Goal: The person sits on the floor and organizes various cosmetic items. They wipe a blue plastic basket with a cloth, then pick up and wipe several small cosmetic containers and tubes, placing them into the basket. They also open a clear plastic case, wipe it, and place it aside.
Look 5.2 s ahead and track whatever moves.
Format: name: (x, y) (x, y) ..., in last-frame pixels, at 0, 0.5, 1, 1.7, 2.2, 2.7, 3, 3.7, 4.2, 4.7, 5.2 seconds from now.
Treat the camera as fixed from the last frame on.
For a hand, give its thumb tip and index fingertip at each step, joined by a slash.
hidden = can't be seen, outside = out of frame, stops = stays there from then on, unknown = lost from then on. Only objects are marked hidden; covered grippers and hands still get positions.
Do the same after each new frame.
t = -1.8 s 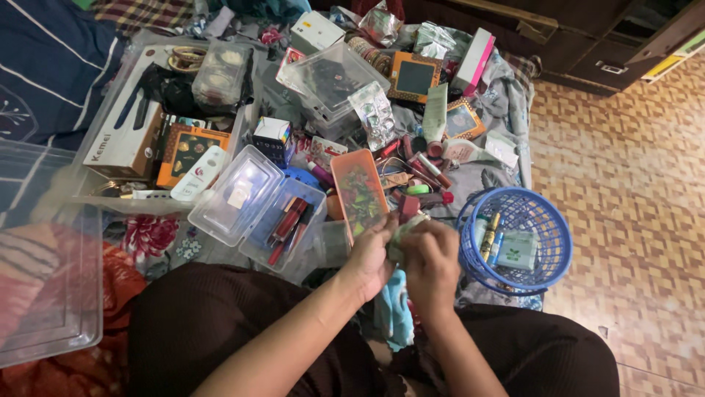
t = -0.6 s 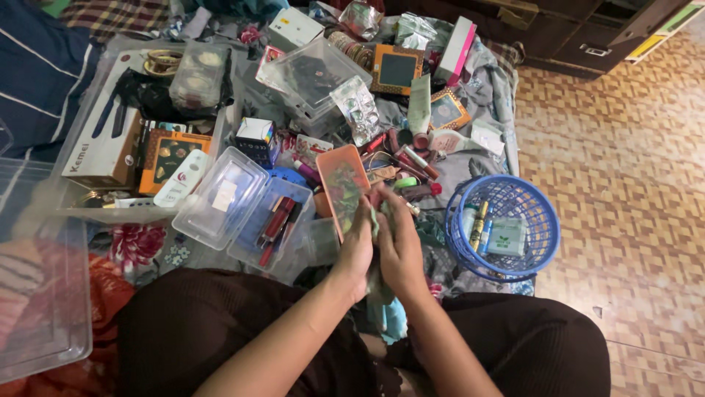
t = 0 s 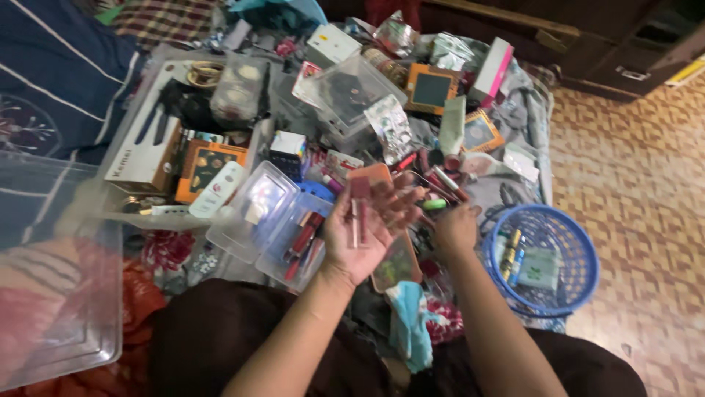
olive green cloth: hidden hidden (489, 307) (476, 308) (512, 253) (460, 294) (424, 253) (421, 324) (415, 224) (460, 264) (458, 293)
maroon square lip gloss: (358, 210) (368, 208) (333, 223) (294, 240) stops
red-capped square lip gloss: hidden hidden (453, 250) (473, 254) (451, 250) (425, 235) (411, 226) (429, 261) (427, 268) (424, 274) (370, 258)
left hand: (346, 183)/(386, 184) (352, 174)/(383, 177) (334, 209)/(321, 206) (470, 275)/(457, 245) (430, 243)/(448, 269) (434, 253)/(464, 260) (406, 235)/(408, 225) (423, 230)/(446, 237) (389, 219)/(415, 222) (434, 255)/(444, 253) (323, 215)/(300, 208)
right hand: (444, 211)/(464, 197) (448, 216)/(460, 216) (491, 255)/(478, 240) (490, 261)/(487, 243) (520, 247)/(532, 213) (471, 261)/(464, 231) (426, 260)/(433, 228) (447, 250)/(420, 249) (403, 271)/(404, 228) (442, 282)/(444, 261) (464, 288)/(473, 265)

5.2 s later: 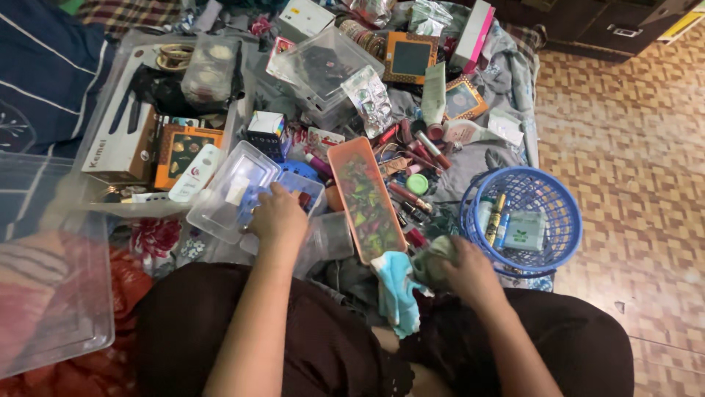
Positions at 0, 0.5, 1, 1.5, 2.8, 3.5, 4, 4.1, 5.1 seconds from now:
red-capped square lip gloss: (349, 236) (303, 228) stops
slim maroon lip crayon with black ends: hidden (432, 151) (428, 192) (428, 212) (450, 215) (444, 220) (437, 220) (435, 215) (443, 216)
left hand: (299, 194)/(276, 189) (370, 191)/(366, 187) (429, 207)/(432, 195) (428, 216)/(421, 194) (414, 201)/(412, 225) (423, 208)/(412, 233) (428, 222)/(427, 212) (425, 219)/(425, 213) (421, 216)/(428, 206)
right hand: (446, 257)/(455, 234) (424, 168)/(432, 158) (440, 224)/(423, 236) (469, 212)/(459, 212) (478, 220)/(472, 206) (452, 230)/(455, 215) (496, 208)/(457, 204) (473, 215)/(457, 202) (505, 222)/(462, 224)

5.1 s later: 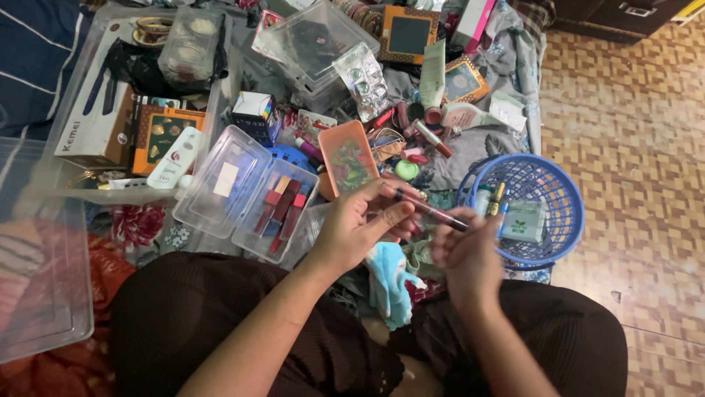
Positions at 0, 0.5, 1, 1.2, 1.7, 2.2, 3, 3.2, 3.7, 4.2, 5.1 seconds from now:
light blue and white cloth: (390, 282) (385, 268) (406, 247) (404, 247) (396, 262) (402, 291) (501, 245) (499, 244) (417, 234) (390, 236) hidden
slim maroon lip crayon with black ends: (431, 211) hidden hidden hidden hidden hidden hidden hidden (499, 233) stops
brown lipstick tube with gold band: (400, 188) (400, 188) (400, 188) (400, 188) (400, 188) (400, 188) hidden hidden hidden hidden (273, 221)
left hand: (405, 211)/(413, 200) (373, 201)/(390, 190) (394, 224)/(417, 218) (394, 226)/(403, 215) (382, 226)/(403, 238) (354, 200)/(370, 212) (408, 184)/(407, 184) (418, 189)/(411, 184) (399, 235)/(423, 230) (355, 211)/(379, 200) (325, 179)/(326, 172)
right hand: (497, 217)/(452, 219) (402, 261)/(403, 227) (409, 226)/(423, 197) (400, 227)/(410, 208) (403, 226)/(417, 240) (392, 258)/(420, 245) (526, 215)/(535, 216) (542, 214)/(528, 212) (416, 237)/(436, 203) (393, 235)/(392, 223) (392, 210)/(403, 208)

